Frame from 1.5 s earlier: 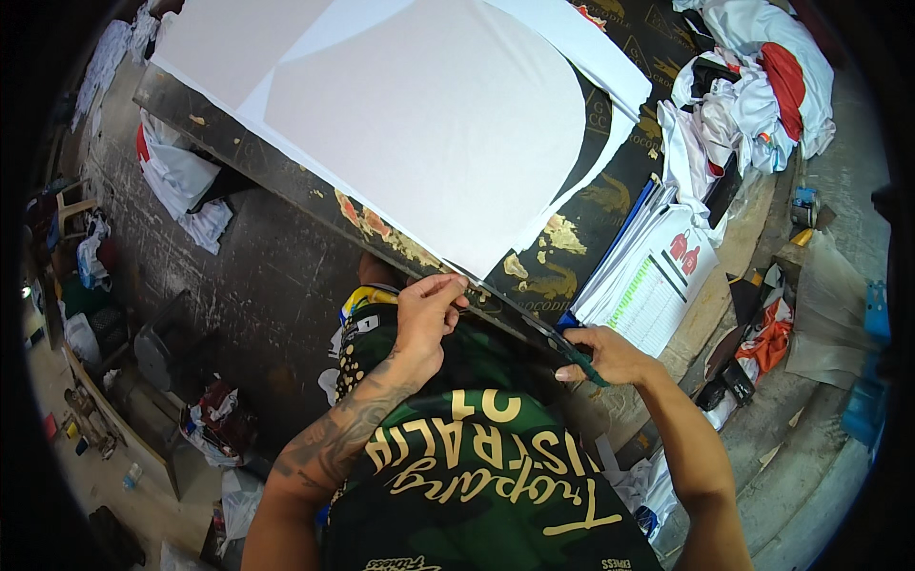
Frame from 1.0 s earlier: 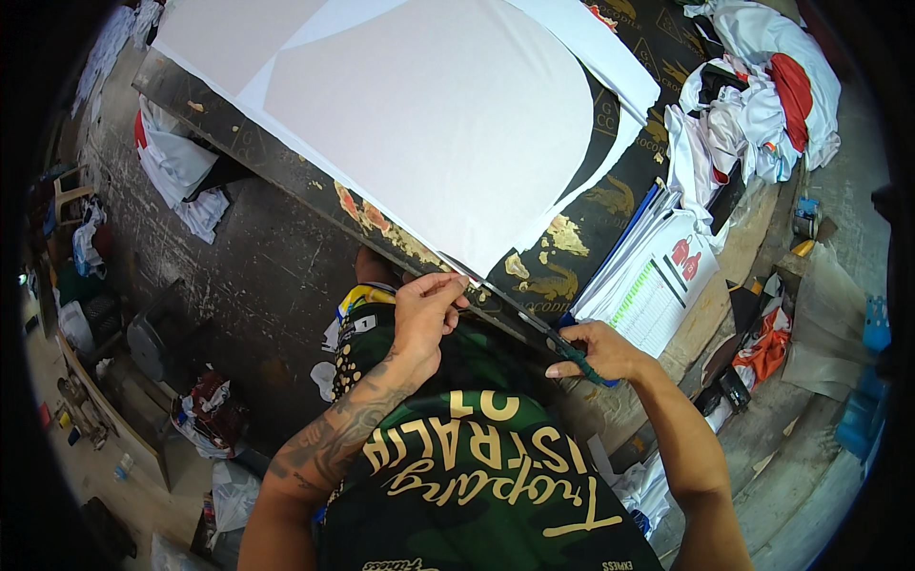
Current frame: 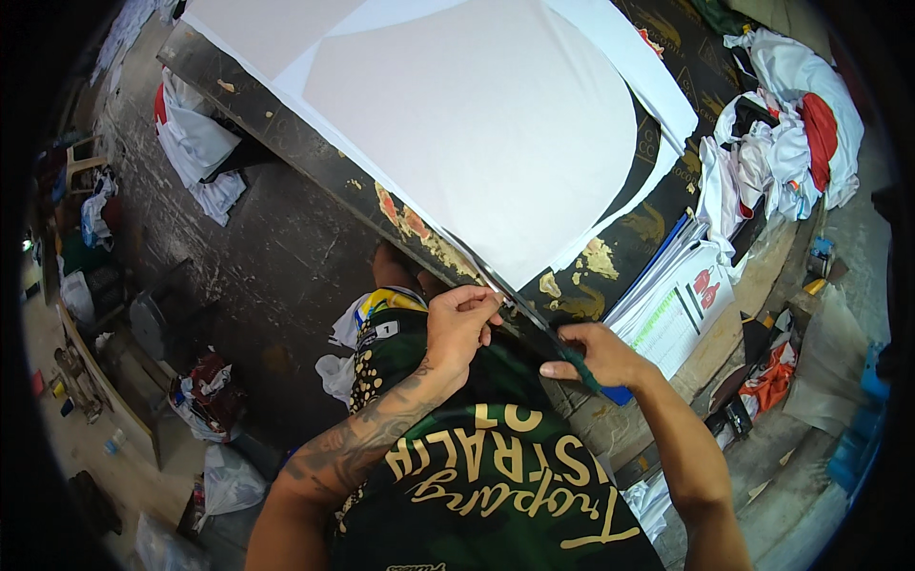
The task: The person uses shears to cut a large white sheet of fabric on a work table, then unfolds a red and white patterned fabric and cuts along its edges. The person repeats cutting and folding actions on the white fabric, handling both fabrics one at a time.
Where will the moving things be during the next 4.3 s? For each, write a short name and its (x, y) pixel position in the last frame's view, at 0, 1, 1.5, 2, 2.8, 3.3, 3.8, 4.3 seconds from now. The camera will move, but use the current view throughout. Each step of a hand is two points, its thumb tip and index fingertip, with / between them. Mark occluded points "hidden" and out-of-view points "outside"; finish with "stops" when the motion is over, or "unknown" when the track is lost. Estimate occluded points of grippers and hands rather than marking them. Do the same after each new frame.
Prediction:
green-handled shears: (538, 323) (507, 289) (494, 271) (428, 216) (364, 156) (287, 170) (277, 138) (238, 110)
large white fabric sheet: (279, 31) (295, 21) (301, 19) (311, 18) outside outside outside outside
left hand: (502, 293)/(500, 296) (507, 307)/(508, 314) (504, 307)/(506, 315) (508, 313)/(510, 318) (324, 214)/(323, 214) (284, 102)/(283, 94) (290, 117)/(288, 98) (321, 30)/(324, 19)
right hand: (542, 372)/(572, 365) (529, 357)/(551, 345) (508, 332)/(529, 324) (461, 294)/(498, 291) (402, 254)/(457, 256) (292, 259)/(333, 286) (258, 226)/(288, 262) (197, 180)/(205, 195)

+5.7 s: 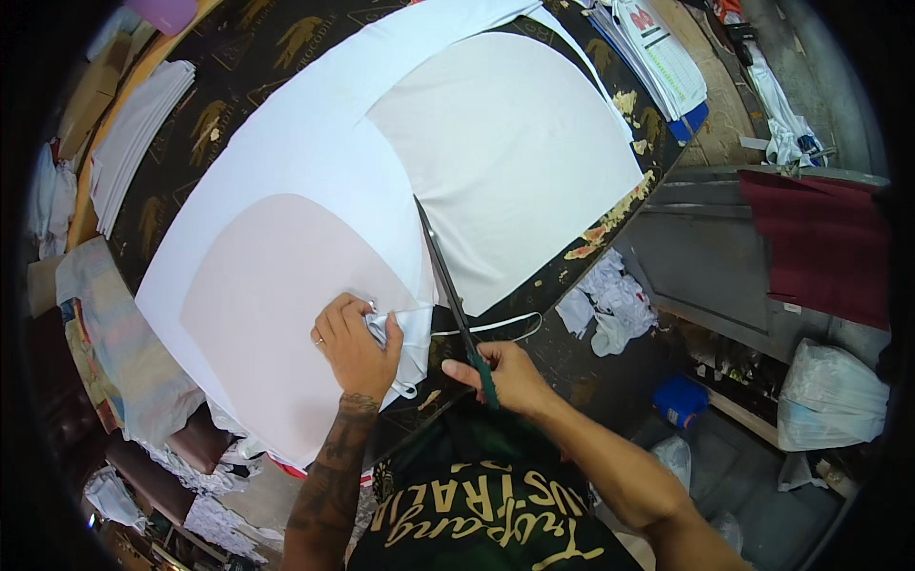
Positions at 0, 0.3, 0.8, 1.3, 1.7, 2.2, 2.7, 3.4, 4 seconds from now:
green-handled shears: (455, 303) (453, 258) (428, 186) (623, 129) (664, 62) (666, 55) stops
large white fabric sheet: (286, 293) (282, 301) (280, 302) (280, 300) (274, 308) (274, 308) (274, 308) (274, 308) (277, 289)
curved white fabric panel: (512, 164) (512, 164) (512, 164) (512, 164) (512, 164) (501, 202) (503, 173) (99, 123) (128, 136)
left hand: (388, 316)/(367, 307) (390, 325)/(368, 314) (393, 323)/(372, 314) (410, 283)/(391, 275) (621, 181)/(613, 168) (498, 272)/(496, 279) (528, 273)/(512, 279) (69, 209)/(56, 217) (354, 308)/(307, 286)
right hand: (440, 361)/(474, 375) (447, 324)/(487, 339) (434, 248)/(480, 266) (620, 175)/(636, 188) (668, 102)/(672, 85) (520, 107)/(497, 98) (506, 69)/(501, 50) (163, 48)/(170, 18) (458, 321)/(411, 308)

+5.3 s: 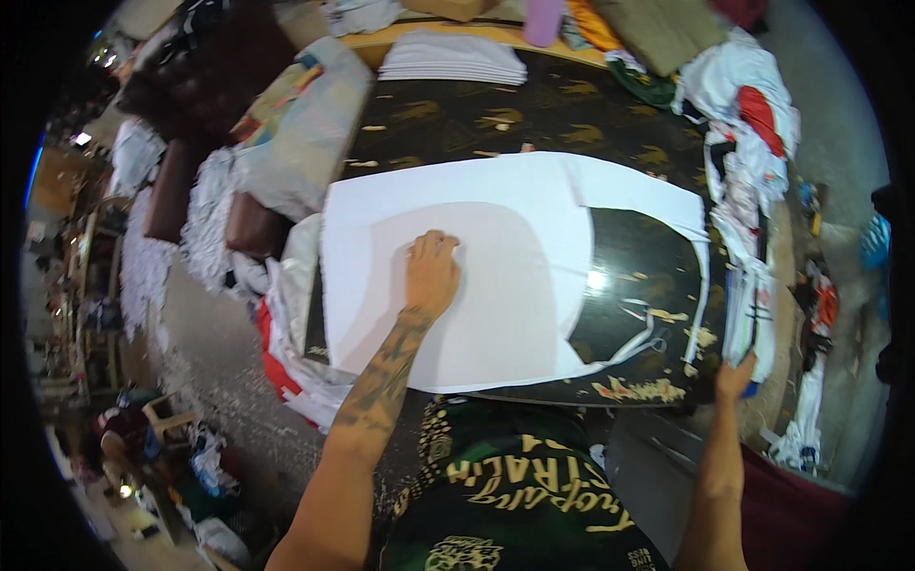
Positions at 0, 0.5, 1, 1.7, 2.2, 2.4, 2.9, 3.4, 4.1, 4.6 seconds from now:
green-handled shears: (752, 328) (747, 339) (731, 347) (619, 474) (549, 414) (547, 419) (553, 390) (562, 345) (568, 282) (562, 233)
left hand: (448, 265)/(450, 245) (405, 280)/(402, 274) (521, 384)/(523, 369) (526, 369)/(522, 365) (517, 380)/(524, 371) (514, 380)/(525, 371) (513, 381)/(525, 372) (517, 386)/(525, 378) (523, 283)/(515, 254) (528, 286)/(517, 259)
right hand: (729, 358)/(751, 346) (738, 366)/(748, 356) (716, 370)/(730, 372) (612, 479)/(605, 481) (509, 457)/(521, 449) (510, 464)/(522, 471) (518, 438)/(537, 457) (538, 404)/(563, 421) (572, 335)/(607, 343) (595, 268)/(620, 259)

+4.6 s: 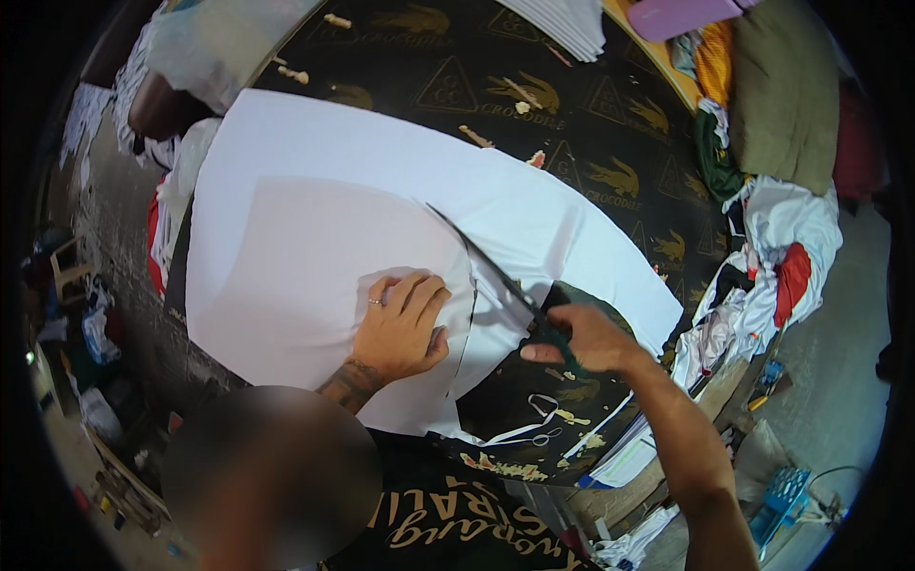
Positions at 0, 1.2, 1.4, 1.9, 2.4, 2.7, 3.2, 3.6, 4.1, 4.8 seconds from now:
green-handled shears: (515, 290) (461, 211) (422, 190) (328, 173) (548, 221) (542, 336) (525, 458) (481, 477) (466, 465) (455, 456)
large white fabric sheet: (357, 264) (336, 273) (343, 264) (354, 265) (350, 269) (410, 268) (453, 287) (447, 309) (448, 318) (442, 333)
long white fabric scrap: hidden hidden hidden (496, 237) (595, 271) (557, 434) hidden hidden hidden hidden
left hand: (439, 331)/(442, 293) (453, 336)/(458, 300) (461, 338)/(463, 298) (468, 335)/(468, 294) (447, 341)/(461, 285) (494, 355)/(532, 297) (378, 273)/(350, 218) (410, 425)/(407, 423) (424, 430)/(423, 430) (426, 438)/(425, 440)
right hand: (527, 358)/(561, 348) (489, 276)/(541, 241) (454, 251)/(509, 212) (350, 230)/(410, 183) (538, 259)/(536, 292) (503, 490)/(491, 494) (496, 491)/(496, 492) (482, 515)/(494, 502) (461, 503)/(478, 487) (448, 496)/(472, 489)

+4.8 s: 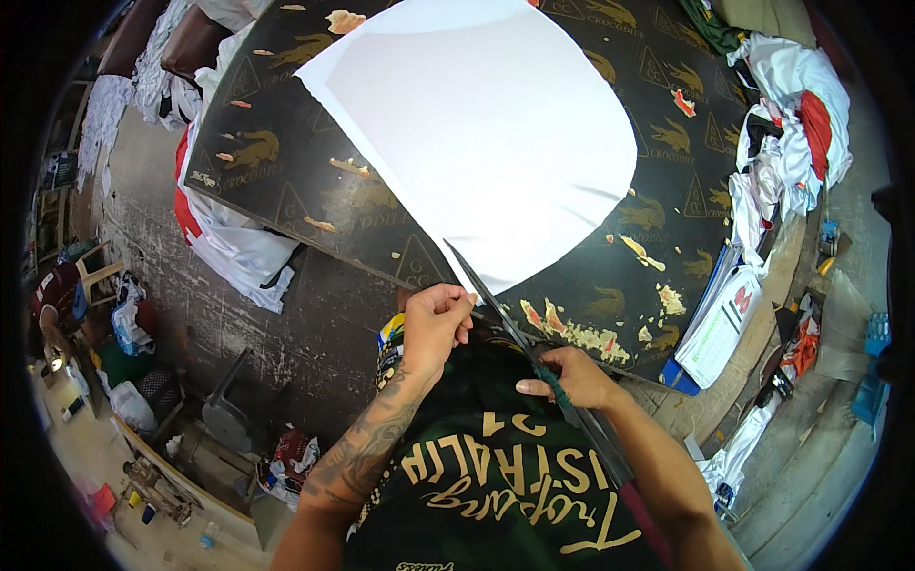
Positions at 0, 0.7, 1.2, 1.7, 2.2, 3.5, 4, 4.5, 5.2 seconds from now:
green-handled shears: (515, 331) (458, 250) (404, 173) (408, 142) (671, 365) (380, 275) (308, 222) (311, 191) (348, 177)
large white fabric sheet: (479, 136) (464, 110) (454, 89) (467, 95) (514, 132) (505, 129) (506, 133) (497, 133) (514, 128)
thin white fabric strip: hidden (445, 253) (429, 221) (408, 188) hidden hidden hidden hidden hidden
left hand: (475, 295)/(475, 302) (478, 315)/(481, 315) (489, 319)/(485, 330) (519, 372)/(517, 365) (577, 273)/(588, 216) (351, 165)/(347, 137) (377, 130)/(390, 98) (372, 132)/(387, 98) (369, 134)/(395, 97)
right hand: (511, 385)/(540, 384) (450, 301)/(486, 310) (399, 228)/(445, 244) (411, 200)/(471, 217) (633, 382)/(634, 391) (348, 340)/(377, 360) (258, 248)/(254, 267) (255, 200)/(248, 228) (284, 201)/(277, 251)

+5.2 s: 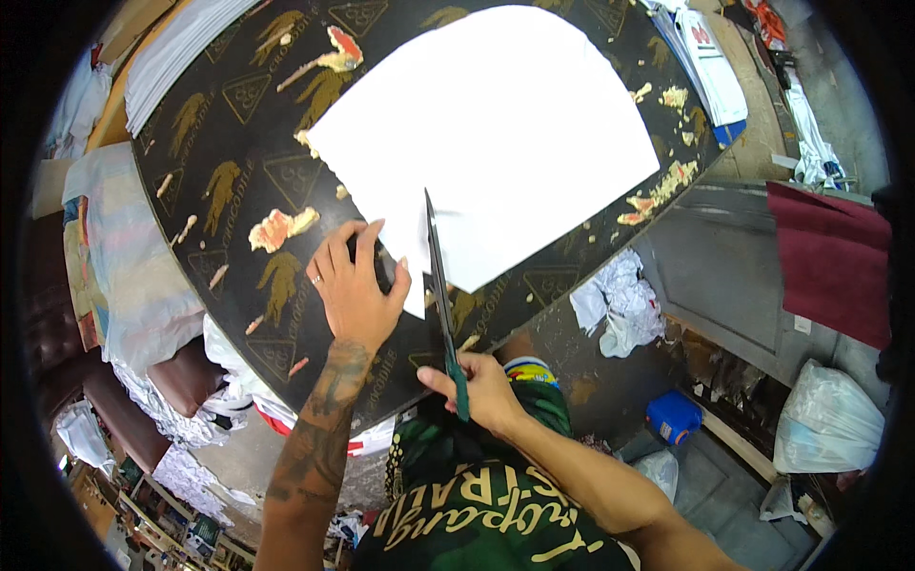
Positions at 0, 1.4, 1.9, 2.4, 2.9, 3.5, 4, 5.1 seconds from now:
green-handled shears: (442, 307) (538, 151) (681, 137) (678, 85) (678, 85) (678, 85) hidden hidden
large white fabric sheet: (493, 143) (525, 128) (503, 141) (532, 154) (481, 210) (216, 42) (183, 41) (183, 41)
small white fabric offcut: (386, 214) (363, 182) hidden hidden hidden hidden hidden hidden
left hand: (398, 263)/(377, 223) (435, 247)/(425, 223) (458, 251)/(411, 191) (599, 240)/(590, 237) (395, 294)/(379, 301) (144, 146)/(139, 142) (154, 132)/(128, 143) unknown
right hand: (421, 370)/(455, 395) (544, 203)/(578, 234) (684, 175)/(692, 182) (651, 157)/(648, 119) (501, 101)/(488, 78) outside outside outside

